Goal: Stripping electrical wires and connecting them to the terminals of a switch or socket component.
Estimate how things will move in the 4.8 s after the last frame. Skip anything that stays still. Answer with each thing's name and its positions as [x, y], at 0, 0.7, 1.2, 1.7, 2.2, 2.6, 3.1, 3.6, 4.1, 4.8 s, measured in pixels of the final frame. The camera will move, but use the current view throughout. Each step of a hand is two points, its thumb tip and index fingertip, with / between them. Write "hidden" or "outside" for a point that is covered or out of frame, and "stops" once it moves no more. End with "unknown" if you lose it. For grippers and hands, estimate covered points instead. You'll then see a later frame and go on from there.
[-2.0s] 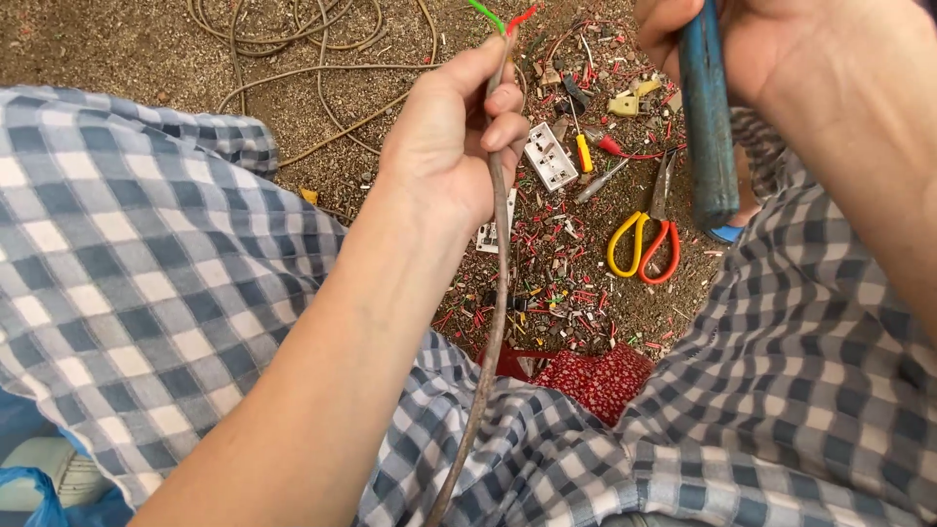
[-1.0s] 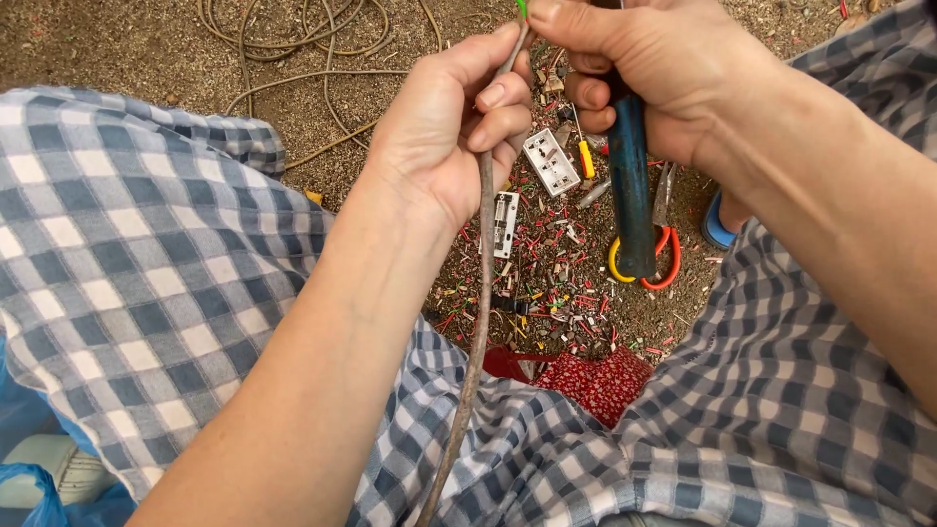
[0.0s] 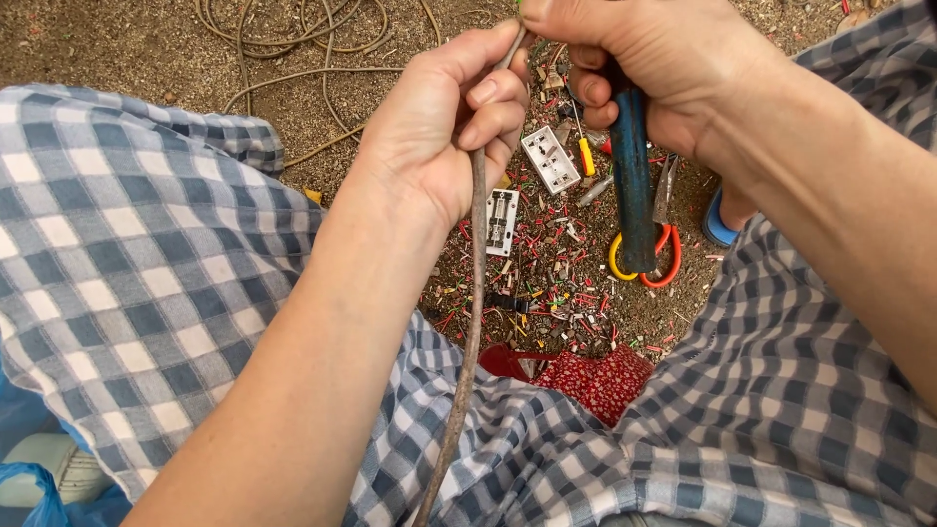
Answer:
grey cable with red and green wires: [479, 263] [479, 265] [478, 262] [480, 262] [476, 263] [473, 264] [477, 272] [496, 271] [520, 279] [512, 283]
blue-handled knife: [628, 120] [632, 119] [627, 119] [621, 119] [621, 121] [624, 126] [601, 131] [607, 145] [604, 160] [600, 179]
left hand: [500, 25]/[509, 45] [499, 28]/[503, 41] [491, 18]/[500, 31] [497, 26]/[503, 39] [494, 20]/[505, 37] [492, 27]/[493, 44] [503, 41]/[515, 48] [505, 6]/[513, 12] [510, 19]/[527, 35] [536, 55]/[541, 44]
right hand: [542, 12]/[565, 34] [542, 14]/[559, 34] [560, 4]/[560, 17] [553, 6]/[552, 15] [541, 20]/[547, 36] [538, 23]/[550, 50] [535, 31]/[539, 55] [534, 66]/[549, 61] [540, 80]/[539, 78] [539, 96]/[533, 110]

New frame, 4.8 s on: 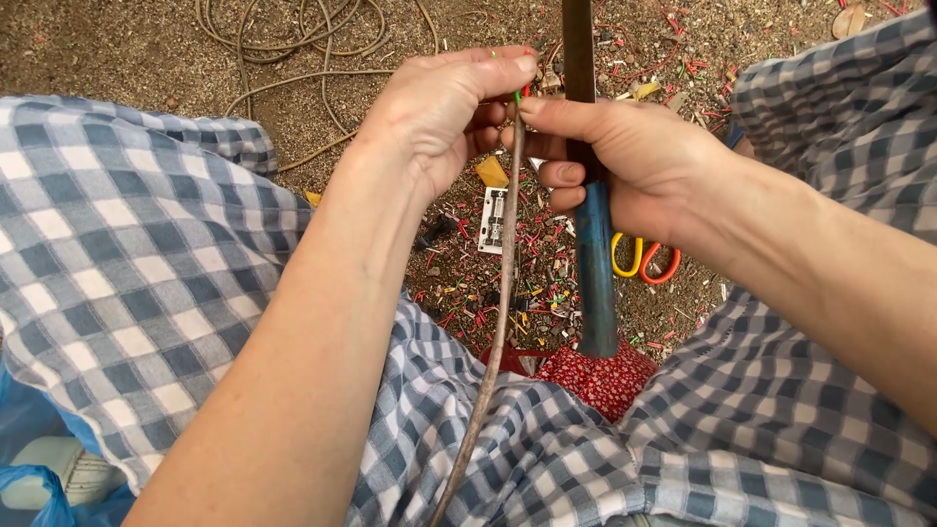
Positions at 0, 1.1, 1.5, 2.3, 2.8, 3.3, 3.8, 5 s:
grey cable with red and green wires: [507, 290] [506, 279] [478, 279] [451, 282] [438, 281] [439, 281] [454, 279] [512, 307]
blue-handled knife: [591, 187] [600, 172] [601, 164] [623, 153] [639, 169] [643, 181] [615, 155] [607, 176]
left hand: [526, 68]/[532, 57] [537, 105]/[549, 131] [522, 106]/[549, 118] [508, 100]/[542, 115] [504, 105]/[540, 124] [508, 110]/[541, 130] [513, 106]/[531, 113] [528, 126]/[543, 144]
right hand: [530, 108]/[525, 121] [551, 80]/[544, 98] [557, 73]/[554, 87] [548, 74]/[557, 82] [549, 74]/[557, 94] [545, 85]/[551, 97] [555, 67]/[548, 84] [549, 93]/[552, 112]

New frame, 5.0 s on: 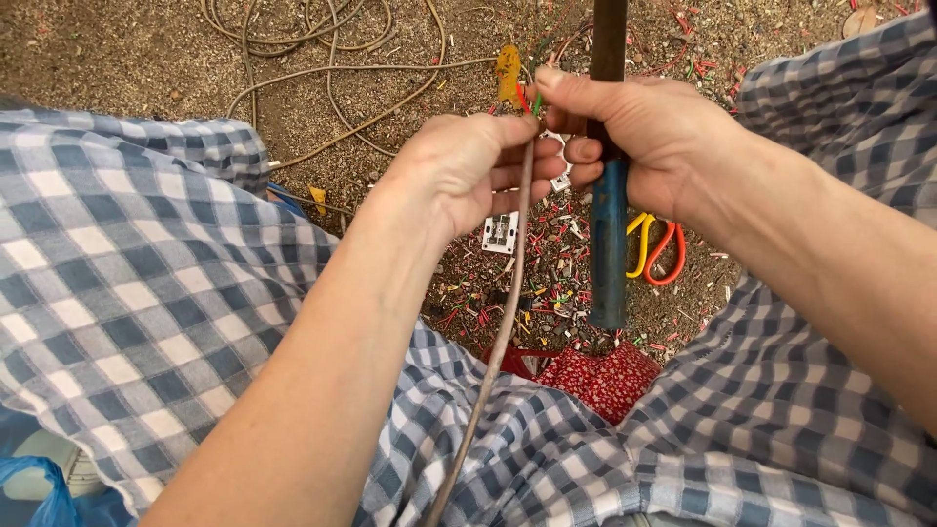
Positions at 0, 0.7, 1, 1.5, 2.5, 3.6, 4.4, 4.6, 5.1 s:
grey cable with red and green wires: [512, 300] [475, 307] [448, 317] [461, 313] [479, 315] [564, 325] [569, 328] stops
blue-handled knife: [609, 168] [605, 163] [660, 140] [639, 228] [586, 302] stops
left hand: [530, 117]/[545, 135] [539, 139]/[562, 158] [515, 140]/[538, 164] [495, 162]/[520, 166] [510, 141]/[531, 161] [520, 138]/[534, 144] [538, 130]/[539, 140] [521, 122]/[534, 133] [523, 131]/[526, 138]
right hand: [551, 83]/[554, 103] [564, 122]/[572, 132] [658, 103]/[651, 107] [617, 245]/[625, 251] [591, 216]/[595, 223] [553, 170]/[546, 175] [549, 158]/[547, 165] [546, 162]/[543, 168] [547, 164]/[540, 170]

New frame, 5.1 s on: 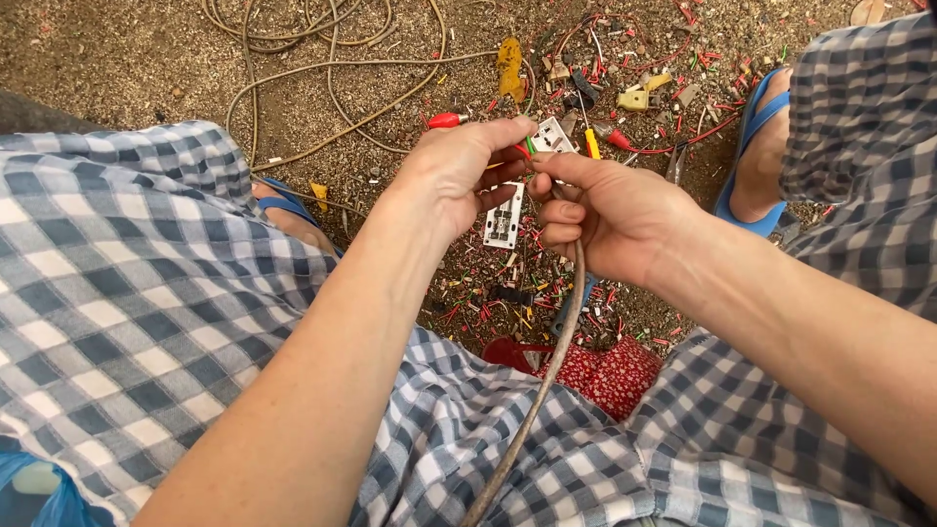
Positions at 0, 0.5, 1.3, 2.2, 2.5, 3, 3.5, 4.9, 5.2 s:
grey cable with red and green wires: [571, 322] [572, 322] [571, 315] [596, 326] [608, 315] [626, 275] [626, 271] [568, 346] [565, 340]
white socket base with metal terminals: [504, 217] [504, 217] [504, 217] [504, 217] [504, 217] [505, 81] [524, 35] [513, 172] [516, 169]
left hand: [522, 124]/[525, 132] [515, 121]/[520, 133] [516, 123]/[523, 119] [460, 182]/[472, 186] [466, 200]/[458, 192] [496, 193]/[448, 171] [502, 167]/[450, 159] [456, 109]/[507, 93] [461, 114]/[499, 85]
right hand: [546, 157]/[539, 164] [545, 162]/[544, 167] [560, 135]/[559, 144] [700, 98]/[703, 99] [656, 118]/[658, 119] [628, 125]/[625, 134] [620, 124]/[618, 130] [546, 167]/[529, 174] [546, 168]/[526, 170]

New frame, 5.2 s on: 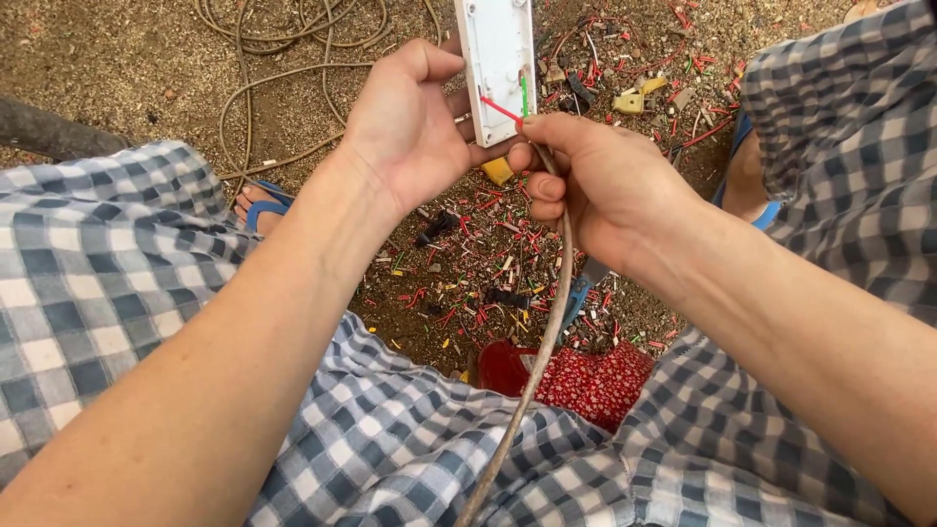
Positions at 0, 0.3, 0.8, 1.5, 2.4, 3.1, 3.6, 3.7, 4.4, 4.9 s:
white socket base with metal terminals: [498, 64] [495, 62] [495, 75] [511, 78] [528, 81] [536, 76] [539, 73] [539, 71] [577, 55] [576, 59]
left hand: [449, 65]/[489, 40] [446, 58]/[493, 50] [443, 60]/[508, 48] [462, 64]/[515, 33] [475, 67]/[531, 47] [492, 71]/[547, 53] [503, 69]/[539, 80] [503, 72]/[538, 87] [513, 68]/[522, 51] [520, 65]/[527, 59]
right hand: [538, 123]/[518, 128] [542, 119]/[536, 138] [546, 123]/[543, 130] [545, 125]/[555, 129] [540, 118]/[537, 128] [549, 112]/[536, 110] [547, 105]/[536, 120] [545, 108]/[534, 115] [553, 92]/[548, 87] [551, 96]/[547, 90]

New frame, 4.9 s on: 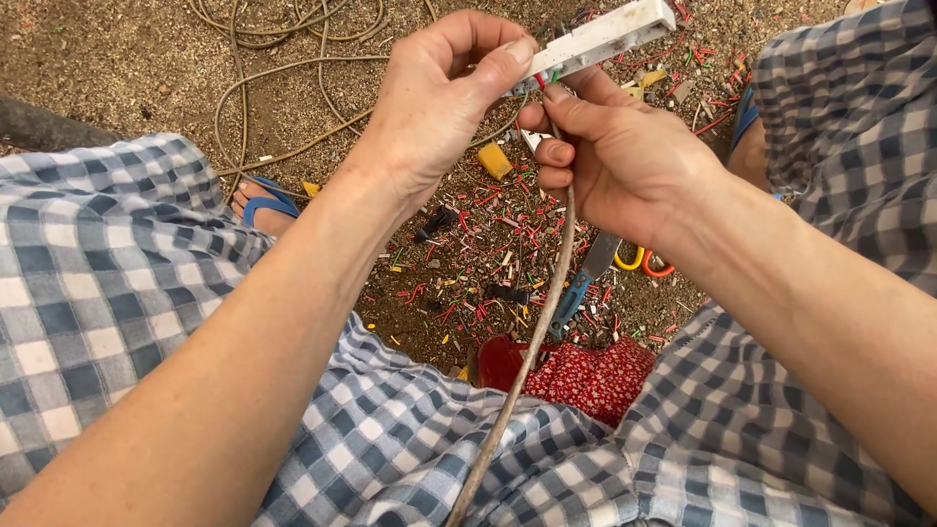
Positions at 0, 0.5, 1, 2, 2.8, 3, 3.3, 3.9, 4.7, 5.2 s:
grey cable with red and green wires: [552, 300] [552, 300] [549, 302] [507, 299] [542, 298] [543, 299] [545, 301] [547, 302] [552, 306] [557, 313]
white socket base with metal terminals: [586, 48] [579, 52] [595, 48] [524, 74] [542, 108] [535, 110] [540, 113] [537, 117] [528, 110] [514, 139]
left hand: [524, 57]/[530, 51] [514, 55]/[525, 52] [515, 64]/[516, 59] [460, 40]/[470, 33] [495, 73]/[498, 68] [496, 78]/[502, 72] [502, 81]/[506, 75] [512, 101]/[508, 91] [461, 37]/[479, 50] [460, 82]/[493, 103]
right hand: [555, 89]/[551, 82] [549, 98]/[539, 81] [558, 80]/[549, 57] [563, 151]/[532, 24] [547, 116]/[539, 58] [534, 122]/[534, 69] [536, 131]/[535, 64] [535, 137]/[533, 71] [542, 129]/[527, 70] [533, 165]/[508, 89]

